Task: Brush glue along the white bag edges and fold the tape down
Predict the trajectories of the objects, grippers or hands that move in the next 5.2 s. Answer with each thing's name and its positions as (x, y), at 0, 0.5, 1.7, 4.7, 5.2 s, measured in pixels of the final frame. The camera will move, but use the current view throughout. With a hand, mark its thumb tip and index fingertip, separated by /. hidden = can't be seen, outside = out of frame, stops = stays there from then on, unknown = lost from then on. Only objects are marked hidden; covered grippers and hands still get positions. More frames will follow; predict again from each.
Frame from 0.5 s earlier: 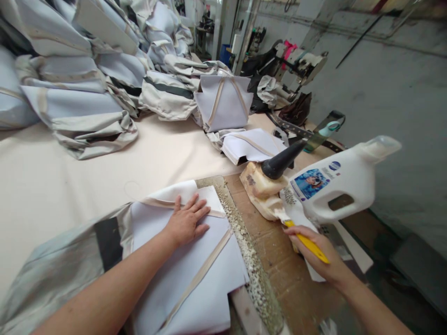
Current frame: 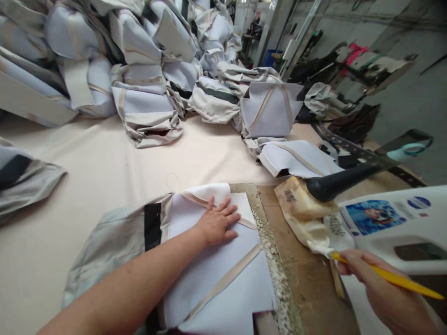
yellow-handled glue brush: (377, 271) (264, 203) (282, 250) (260, 166) (282, 125)
white and grey bag with tape: (182, 261) (182, 265) (182, 263) outside outside
white and grey bag with tape: (293, 158) (293, 158) (293, 158) (295, 157) (281, 137)
right hand: (342, 254)/(342, 262) (254, 200)/(256, 206) (270, 245)/(267, 249) (254, 176)/(260, 165) (281, 131)/(280, 128)

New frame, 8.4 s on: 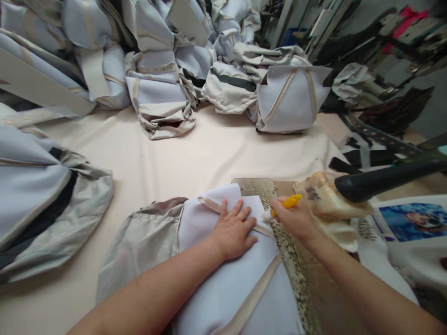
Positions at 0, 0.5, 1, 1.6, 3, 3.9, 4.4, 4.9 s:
yellow-handled glue brush: (282, 207) (285, 217) (297, 241) (308, 269) (334, 330) outside outside hidden
white and grey bag with tape: (203, 265) (200, 269) (200, 269) (201, 267) (204, 261) (202, 277) (211, 281) (221, 286)
left hand: (260, 241)/(259, 223) (274, 276)/(268, 255) (274, 276)/(268, 254) (273, 276)/(268, 255) (274, 297)/(279, 291) outside/(242, 324) unknown
right hand: (273, 204)/(278, 217) (277, 214)/(283, 228) (289, 236)/(291, 250) (293, 256)/(300, 276) (310, 308)/(308, 324) outside/(351, 322) outside unknown

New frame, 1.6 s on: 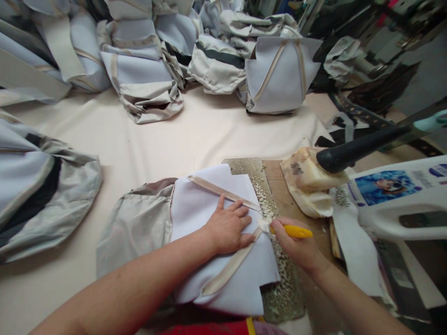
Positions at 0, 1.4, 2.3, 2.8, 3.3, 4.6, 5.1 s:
yellow-handled glue brush: (286, 230) (304, 274) (340, 295) outside hidden (290, 208) (289, 223)
white and grey bag with tape: (192, 237) (194, 232) (194, 245) (201, 247) (210, 250) (200, 239) (200, 243)
left hand: (256, 239)/(253, 224) (256, 255)/(262, 250) (220, 297)/(229, 279) unknown
right hand: (274, 220)/(279, 236) (286, 260)/(284, 273) (325, 289)/(318, 266) (426, 325)/(398, 300) unknown

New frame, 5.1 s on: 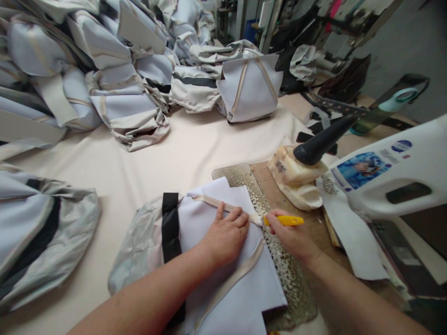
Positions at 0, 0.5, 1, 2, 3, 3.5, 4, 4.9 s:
yellow-handled glue brush: (279, 221) (286, 225) (289, 242) (302, 292) hidden hidden (199, 181) (240, 92)
white and grey bag with tape: (199, 256) (198, 253) (197, 254) (195, 244) (212, 250) (147, 199) outside (26, 248)
white and grey bag with tape: (250, 88) (250, 88) (250, 88) (250, 88) (250, 88) (250, 88) (250, 88) (237, 91)
left hand: (246, 232)/(252, 225) (248, 232)/(252, 224) (248, 233)/(252, 227) (249, 236)/(253, 228) (207, 213)/(205, 192) outside (48, 265)/(27, 250) (152, 177)/(144, 170)
right hand: (268, 215)/(271, 227) (272, 218)/(272, 228) (281, 239)/(285, 254) (289, 281)/(293, 302) unknown

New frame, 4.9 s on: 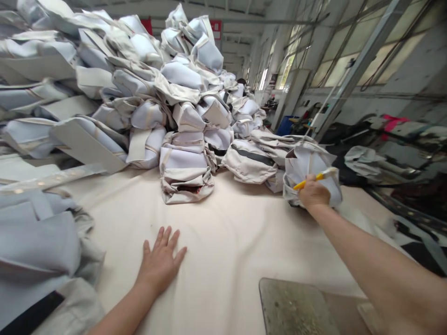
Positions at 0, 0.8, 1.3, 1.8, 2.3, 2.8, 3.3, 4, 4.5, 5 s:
yellow-handled glue brush: (314, 179) hidden hidden hidden hidden hidden hidden hidden outside outside
left hand: (184, 248)/(178, 231) outside unknown

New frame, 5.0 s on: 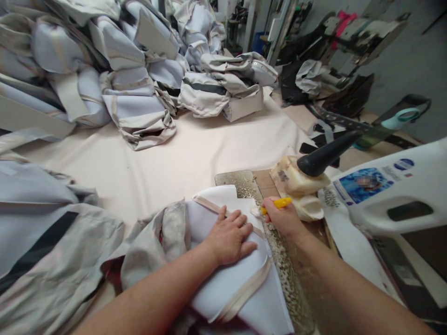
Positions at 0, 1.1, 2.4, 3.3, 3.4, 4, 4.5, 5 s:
yellow-handled glue brush: (272, 207) hidden (337, 223) (264, 198) (273, 215) (282, 221) (292, 240) (315, 292)
white and grey bag with tape: (204, 259) (192, 249) (192, 252) (192, 251) (192, 253) (194, 251) stops
left hand: (258, 247)/(253, 230) (232, 287)/(246, 265) (255, 241)/(251, 225) (253, 241)/(250, 225) (253, 241)/(250, 225) (254, 239)/(252, 223) (265, 289)/(263, 274) (263, 289)/(264, 271)

